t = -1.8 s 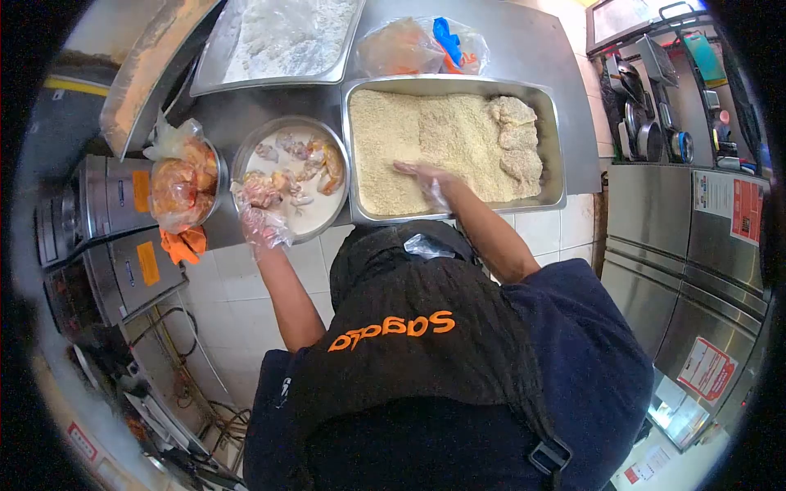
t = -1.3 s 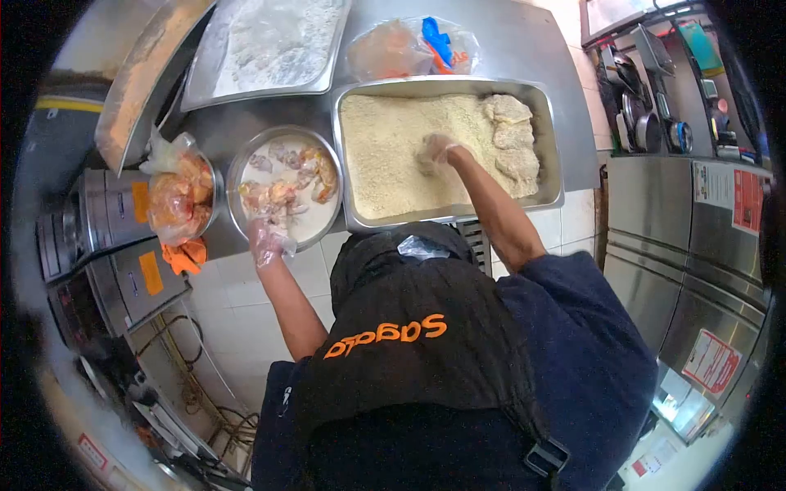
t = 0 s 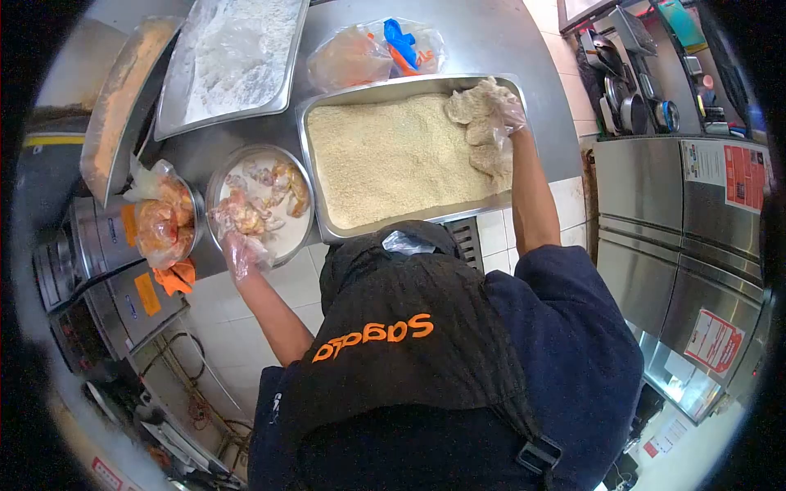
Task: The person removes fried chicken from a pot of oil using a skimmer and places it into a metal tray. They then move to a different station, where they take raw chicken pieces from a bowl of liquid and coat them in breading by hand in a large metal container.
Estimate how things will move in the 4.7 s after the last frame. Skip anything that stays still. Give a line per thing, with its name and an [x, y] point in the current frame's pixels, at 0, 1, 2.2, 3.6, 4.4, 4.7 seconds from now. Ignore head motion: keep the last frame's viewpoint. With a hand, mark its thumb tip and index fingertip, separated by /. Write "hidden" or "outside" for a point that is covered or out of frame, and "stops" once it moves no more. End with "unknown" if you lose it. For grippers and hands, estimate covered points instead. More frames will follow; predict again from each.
chicken piece: [238, 215] [255, 185] [367, 159] hidden [379, 147] [394, 138]
left hand: [247, 207]/[246, 199] [274, 183]/[266, 177] [286, 217]/[274, 204] [247, 221]/[243, 206] [243, 212]/[242, 201] [237, 206]/[241, 196]
right hand: [484, 95]/[486, 92] [395, 135]/[400, 128] [419, 163]/[425, 166] [344, 142]/[356, 126] [384, 166]/[387, 152] [400, 151]/[396, 132]

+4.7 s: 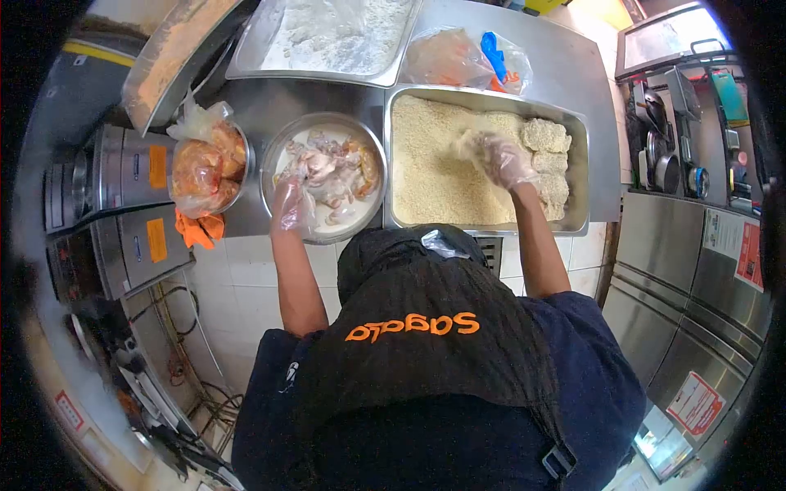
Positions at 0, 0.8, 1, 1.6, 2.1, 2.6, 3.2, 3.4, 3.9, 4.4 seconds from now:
chicken piece: [474, 146] [477, 150] [477, 151] hidden hidden hidden hidden [463, 178] [485, 177] [478, 135]
chicken drumstick: [309, 167] [303, 172] [301, 171] [305, 177] stops
right hand: [481, 160]/[480, 141] [442, 158]/[439, 160] [464, 138]/[468, 140] [446, 158]/[454, 148] [446, 136]/[455, 133] [443, 124]/[454, 120] [448, 145]/[463, 132] [458, 175]/[456, 172] [482, 182]/[487, 170] [433, 171]/[431, 178]

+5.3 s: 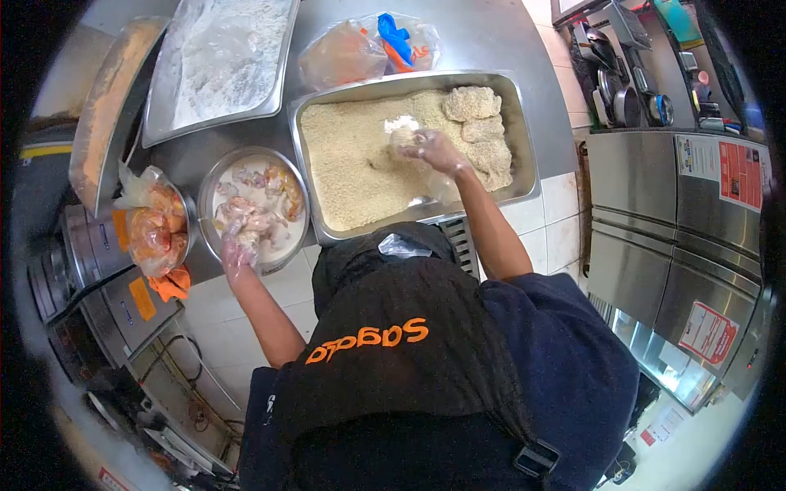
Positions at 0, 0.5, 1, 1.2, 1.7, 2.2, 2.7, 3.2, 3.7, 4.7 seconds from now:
chicken piece: [407, 142] [503, 126] [493, 130] stops
chicken drumstick: [242, 217] [235, 214] [230, 230] [219, 238] [327, 158] [363, 167] [363, 167] hidden hidden [364, 165]
raw chicken piece: hidden hidden hidden hidden hidden hidden [256, 218] [266, 206] [249, 216] [240, 219]
left hand: [224, 216]/[237, 209] [221, 212]/[231, 201] [229, 229]/[227, 219] [234, 232]/[228, 225] [334, 161]/[325, 158] [324, 191]/[326, 177] [265, 228]/[252, 227] [278, 217]/[264, 216] [254, 222]/[251, 214] [242, 223]/[240, 208]
right hand: [402, 152]/[412, 146] [501, 130]/[508, 125] [330, 171]/[326, 153] [345, 186]/[341, 169] [415, 133]/[420, 130] [379, 122]/[385, 118] [421, 160]/[425, 162] [368, 124]/[374, 125] [338, 165]/[352, 147] [350, 169]/[360, 160]

